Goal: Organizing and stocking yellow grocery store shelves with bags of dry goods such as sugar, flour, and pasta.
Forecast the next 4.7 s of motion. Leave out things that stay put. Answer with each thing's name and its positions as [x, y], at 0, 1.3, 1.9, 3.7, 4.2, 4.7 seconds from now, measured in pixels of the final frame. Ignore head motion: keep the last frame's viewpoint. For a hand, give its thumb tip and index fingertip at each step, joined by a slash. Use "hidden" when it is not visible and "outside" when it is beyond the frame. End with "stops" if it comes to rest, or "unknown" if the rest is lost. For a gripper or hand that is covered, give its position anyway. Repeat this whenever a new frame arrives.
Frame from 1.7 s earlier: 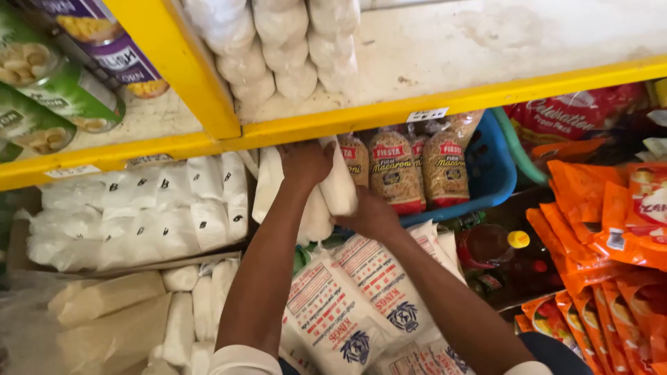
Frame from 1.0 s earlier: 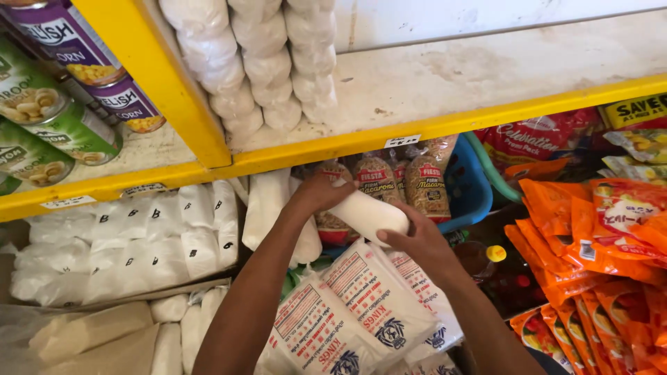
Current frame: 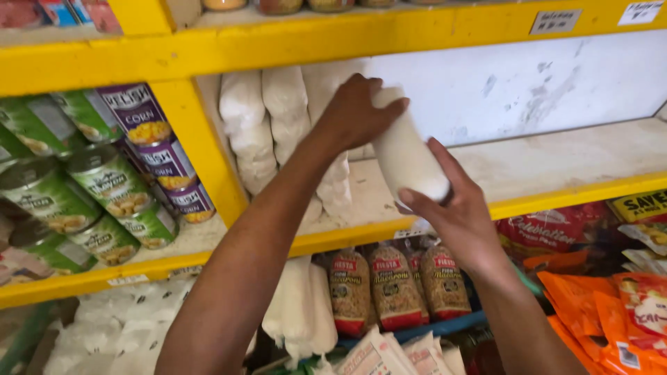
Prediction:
white sugar bag: [406, 151] [328, 78] [332, 85] hidden [362, 86] hidden
left hand: [406, 104]/[379, 82] [326, 50]/[322, 37] [330, 51]/[320, 41] unknown
right hand: [402, 194]/[430, 144] [332, 91]/[337, 54] [347, 66]/[342, 58] [492, 195]/[488, 175] [505, 194]/[500, 174] [410, 229]/[400, 220]

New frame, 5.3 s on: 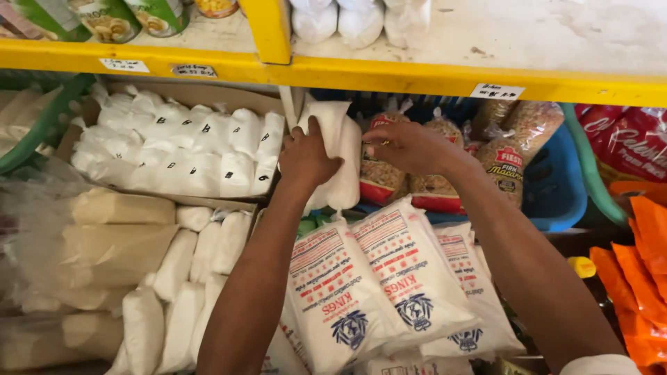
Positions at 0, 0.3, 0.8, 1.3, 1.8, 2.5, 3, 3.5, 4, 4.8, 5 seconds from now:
white sugar bag: [327, 135] [345, 148] [374, 147] [459, 73] outside [444, 9] [438, 23] [445, 8] outside [451, 13] [459, 7]
left hand: [340, 163]/[307, 117] [347, 139]/[339, 140] [363, 166]/[379, 141] [477, 95]/[482, 54] outside outside outside outside outside outside outside
right hand: [370, 153]/[366, 140] [374, 125]/[381, 129] [433, 140]/[432, 146] [488, 94]/[488, 57] outside [436, 11]/outside [439, 27]/outside [439, 50]/outside [423, 73]/outside [447, 10]/outside [458, 5]/outside

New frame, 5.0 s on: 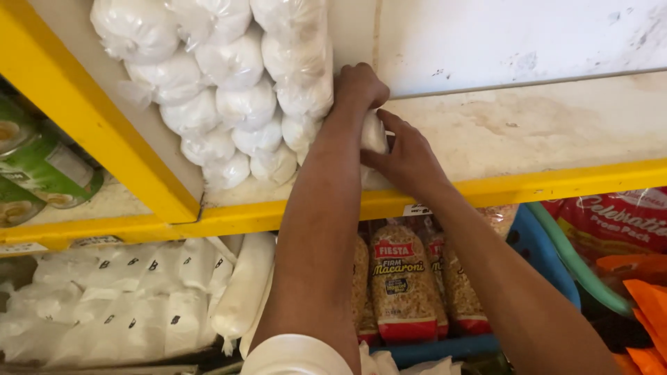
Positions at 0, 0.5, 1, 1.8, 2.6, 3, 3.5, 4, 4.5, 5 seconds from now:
white sugar bag: [373, 135] [372, 131] [370, 135] [378, 143] [326, 154] stops
white sugar bag: [241, 322] [241, 322] [241, 322] [241, 322] [241, 322] [241, 322] outside outside outside outside
left hand: [375, 95]/[364, 82] [372, 92]/[362, 77] [385, 91]/[363, 80] [375, 86]/[364, 76] [389, 123]/[372, 110] [290, 289]/[303, 288] [251, 277]/[268, 268] [263, 315]/[295, 303] [209, 308]/[266, 292] [198, 306]/[275, 293]
right hand: [355, 155]/[373, 111] [371, 142]/[377, 127] [363, 155]/[375, 117] [370, 158]/[365, 129] [375, 184]/[375, 167] [313, 313]/[307, 290] outside/[261, 322] outside/[284, 356] outside outside

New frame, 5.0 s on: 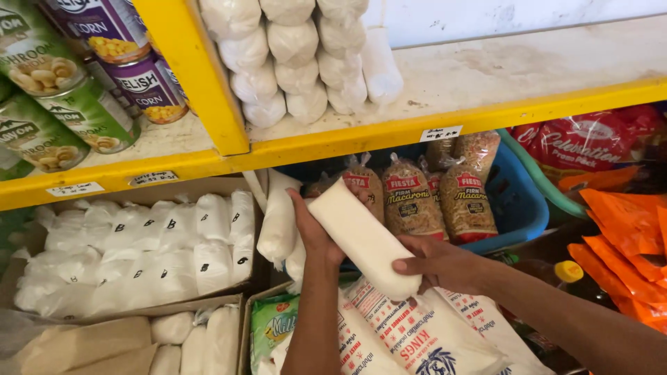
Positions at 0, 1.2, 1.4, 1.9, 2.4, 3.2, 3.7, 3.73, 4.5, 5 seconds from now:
white sugar bag: [365, 237] [376, 241] [404, 235] [473, 67] [397, 53] [404, 61] [399, 57] [398, 55] [395, 58] [398, 69]
left hand: [287, 190]/[347, 177] [311, 178]/[355, 183] [337, 176]/[350, 187] outside/[429, 7] [420, 11]/outside [386, 24]/[379, 11] [386, 34]/[379, 21] [387, 33]/[380, 21] [388, 31]/[382, 19] [398, 16]/[393, 10]
right hand: [393, 262]/[378, 250] [393, 261]/[375, 252] [432, 249]/[411, 241] [506, 56]/[478, 75] [412, 24]/[393, 36] [398, 61]/[417, 18] [392, 66]/[411, 21] [391, 65]/[411, 21] [391, 64]/[414, 10] [387, 83]/[409, 32]

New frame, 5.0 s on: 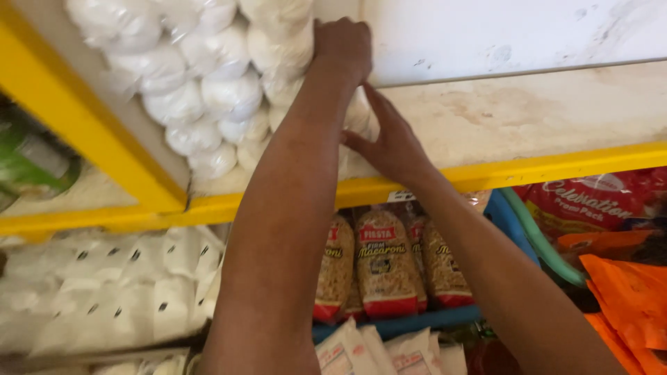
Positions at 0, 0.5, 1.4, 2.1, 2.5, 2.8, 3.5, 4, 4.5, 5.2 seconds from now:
white sugar bag: [360, 112] [309, 155] stops
white sugar bag: [232, 283] [232, 283] [249, 276] [319, 319] [302, 335] [306, 346] [333, 298] [353, 97] [317, 81] [343, 62]
left hand: [360, 54]/[357, 44] [260, 216]/[253, 224] [256, 308]/[241, 294] [307, 301]/[314, 293] [291, 283]/[301, 265] [293, 280]/[302, 267] [336, 206]/[324, 180] [363, 43]/[335, 17] [333, 24]/[331, 24] [344, 31]/[338, 32]
right hand: [337, 138]/[365, 79] [355, 183]/[380, 126] [304, 287]/[302, 279] [320, 286]/[315, 283] outside/[306, 288] outside/[318, 315] outside/[354, 296] [334, 137]/[367, 56] [304, 105]/[314, 44] [311, 134]/[340, 72]

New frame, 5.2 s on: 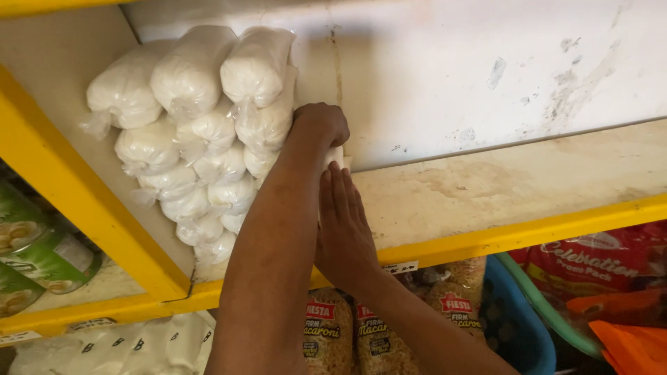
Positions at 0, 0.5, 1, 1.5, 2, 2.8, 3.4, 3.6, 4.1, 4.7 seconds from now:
white sugar bag: [333, 159] [329, 176] [322, 187] [312, 200] stops
white sugar bag: outside outside outside outside outside outside outside outside [344, 359] [331, 152]
left hand: [335, 131]/[330, 130] [331, 145]/[328, 140] [347, 140]/[334, 138] [259, 365]/[257, 359] outside outside outside outside/[293, 367] [344, 293]/[328, 248] [348, 94]/[327, 113]
right hand: [310, 222]/[331, 171] [317, 203]/[322, 160] [314, 203]/[318, 180] [282, 372]/[275, 339] outside outside outside outside outside/[375, 366] [289, 169]/[309, 133]

